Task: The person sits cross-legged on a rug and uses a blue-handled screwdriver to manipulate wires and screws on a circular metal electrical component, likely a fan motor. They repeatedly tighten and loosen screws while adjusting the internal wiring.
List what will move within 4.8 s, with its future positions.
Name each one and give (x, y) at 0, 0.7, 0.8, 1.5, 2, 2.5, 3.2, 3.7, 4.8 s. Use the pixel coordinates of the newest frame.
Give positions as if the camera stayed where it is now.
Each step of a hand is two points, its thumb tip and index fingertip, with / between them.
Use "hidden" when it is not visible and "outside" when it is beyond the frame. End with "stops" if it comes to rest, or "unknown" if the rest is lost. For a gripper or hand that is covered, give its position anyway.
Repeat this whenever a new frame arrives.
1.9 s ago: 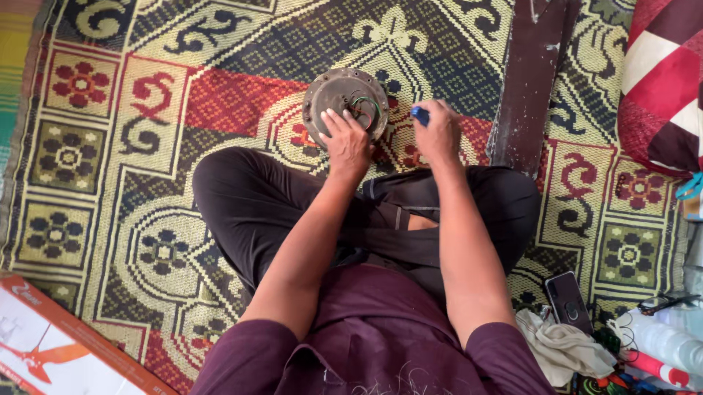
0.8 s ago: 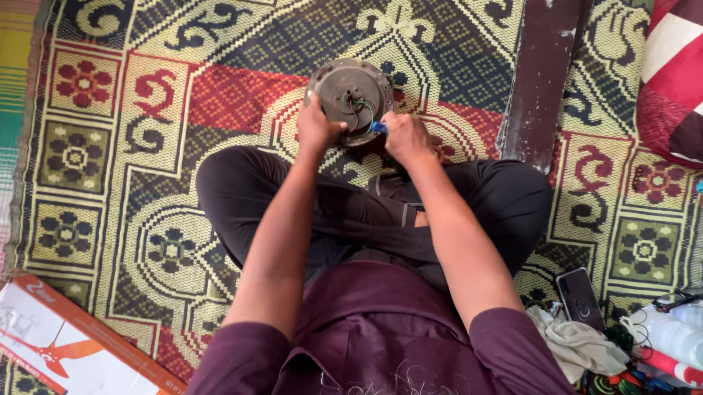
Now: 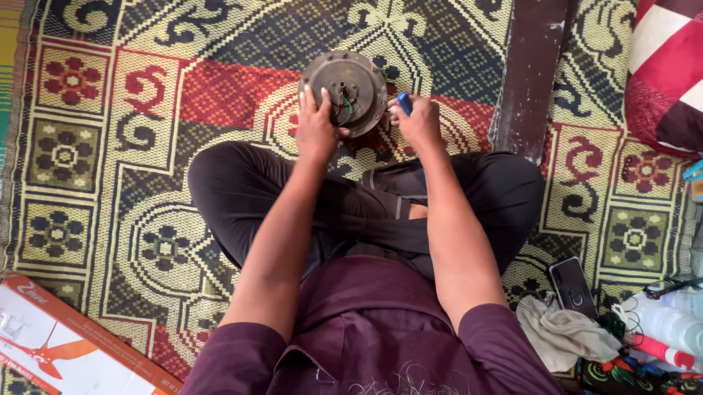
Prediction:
blue-handled screwdriver: (404, 103) (387, 118) (383, 119) (381, 125) (375, 127) (372, 127) (371, 122) (377, 123) (405, 92)
left hand: (347, 135)/(324, 88) (333, 137)/(326, 83) (334, 135)/(327, 82) (335, 138)/(328, 83) (334, 137)/(327, 82) (340, 118)/(318, 76) (360, 107)/(361, 106) (369, 124)/(364, 119) (362, 125)/(361, 121)
right hand: (396, 106)/(392, 105) (372, 124)/(376, 119) (370, 123)/(373, 117) (375, 123)/(371, 122) (378, 119)/(368, 121) (373, 118)/(367, 118) (367, 124)/(377, 122) (371, 134)/(372, 121) (398, 93)/(393, 93)

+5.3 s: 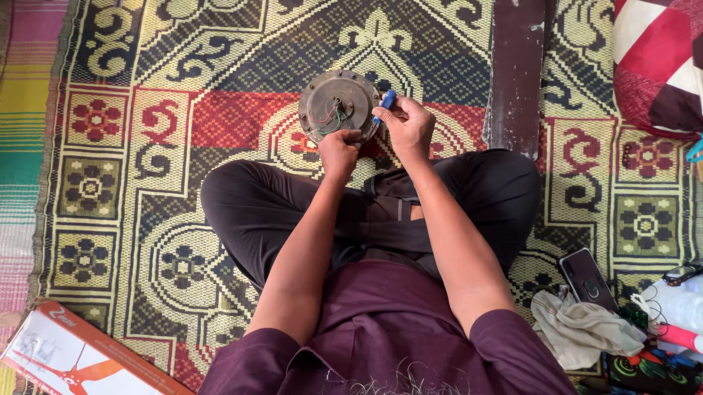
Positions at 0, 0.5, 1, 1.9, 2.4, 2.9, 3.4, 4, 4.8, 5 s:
left hand: (355, 144)/(357, 132) (356, 146)/(362, 133) (357, 145)/(361, 134) (353, 147)/(362, 131) (356, 145)/(362, 131) (352, 134)/(350, 119) (367, 129)/(368, 113) (367, 122)/(367, 116) stops
right hand: (377, 109)/(384, 103) (367, 113)/(382, 101) (363, 114)/(377, 99) stops

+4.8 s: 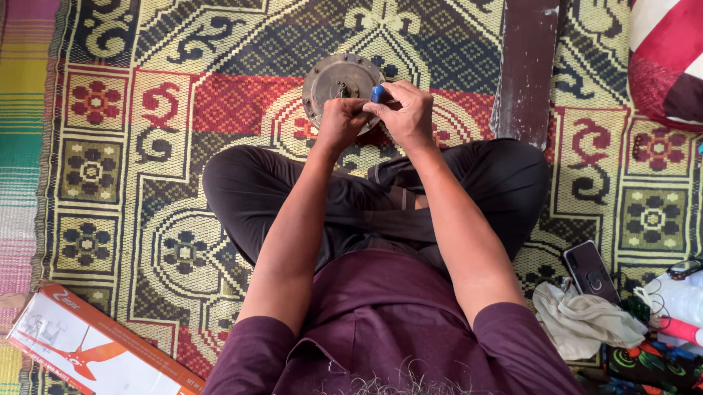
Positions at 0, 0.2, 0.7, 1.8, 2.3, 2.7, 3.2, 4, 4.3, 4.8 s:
right hand: (365, 106)/(378, 89) (366, 106)/(378, 88) (365, 106)/(377, 89) (367, 100)/(371, 84) (368, 100)/(370, 77) (363, 99)/(369, 86) (364, 97)/(369, 82) (375, 95)/(361, 86) (358, 102)/(379, 89) (370, 103)/(358, 90)

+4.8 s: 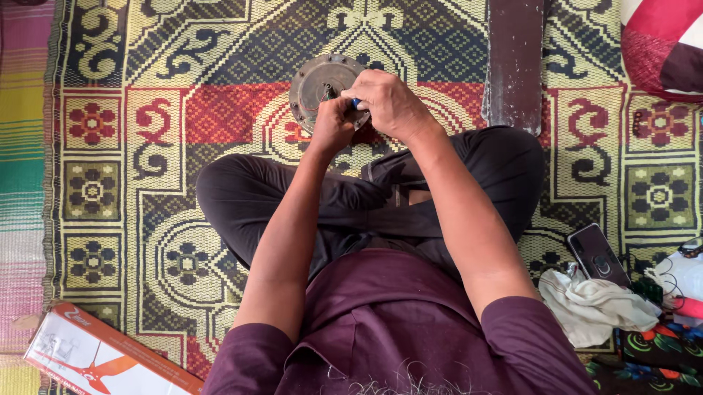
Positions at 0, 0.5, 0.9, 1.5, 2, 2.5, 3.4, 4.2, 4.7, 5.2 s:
round metal fan motor: (331, 93) (338, 89) (336, 95) (337, 94) (336, 92) (330, 95) (325, 97) (331, 99) (319, 107) (331, 107)
blue-handled screwdriver: (357, 103) (364, 98) (360, 104) (358, 95) (362, 96) (360, 97) (363, 96) (351, 104) (351, 109) (321, 107)
left hand: (362, 109)/(363, 106) (358, 112)/(365, 99) (366, 111)/(367, 108) (360, 106)/(361, 101) (364, 107)/(361, 93) (365, 109)/(367, 93) (361, 114)/(356, 103) (359, 113)/(356, 100) (355, 120)/(356, 107) (325, 114)/(325, 92)
right hand: (358, 105)/(344, 92) (349, 102)/(351, 84) (364, 101)/(350, 97) (359, 100)/(355, 84) (351, 102)/(366, 89) (363, 97)/(353, 89) (349, 107)/(357, 93) (343, 106)/(358, 97) (345, 115)/(339, 95) (434, 120)/(439, 101)

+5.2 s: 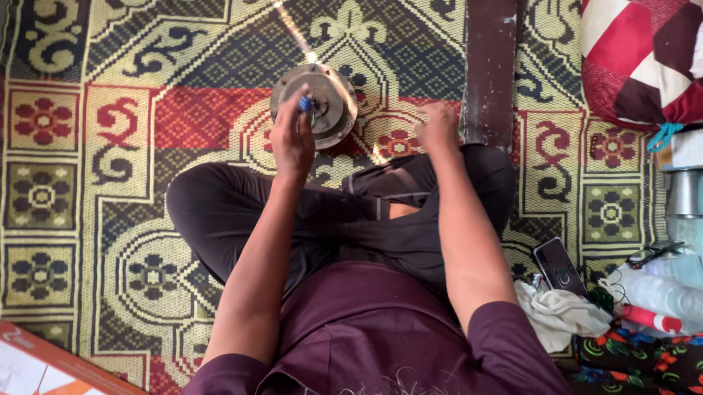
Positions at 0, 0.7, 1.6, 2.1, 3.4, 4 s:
round metal fan motor: (314, 105) (328, 118) (335, 115) (327, 110) (332, 108) (333, 110)
blue-handled screwdriver: (304, 105) (308, 123) (293, 132) (291, 129) (286, 141) (287, 141)
left hand: (307, 113)/(309, 90) (322, 144)/(299, 127) (321, 144)/(292, 140) (326, 140)/(294, 140) (318, 127)/(304, 139) (320, 129)/(304, 141)
right hand: (411, 123)/(417, 105) (399, 129)/(376, 88) (399, 113)/(398, 118) (397, 104)/(389, 112) (372, 125)/(372, 120) (372, 123)/(372, 119)

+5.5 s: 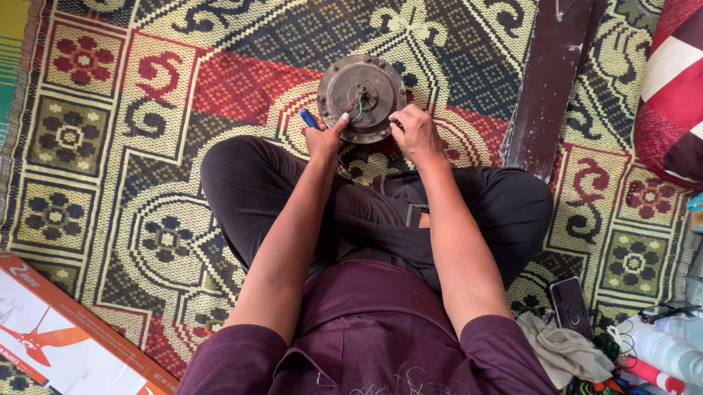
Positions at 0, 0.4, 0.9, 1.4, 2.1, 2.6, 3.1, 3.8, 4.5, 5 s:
right hand: (392, 125)/(392, 117) (392, 125)/(393, 119) (389, 124)/(397, 124) (405, 116)/(403, 110) (403, 120)/(398, 116) (399, 120)/(395, 117) (404, 118)/(397, 116) (397, 124)/(394, 117) stops

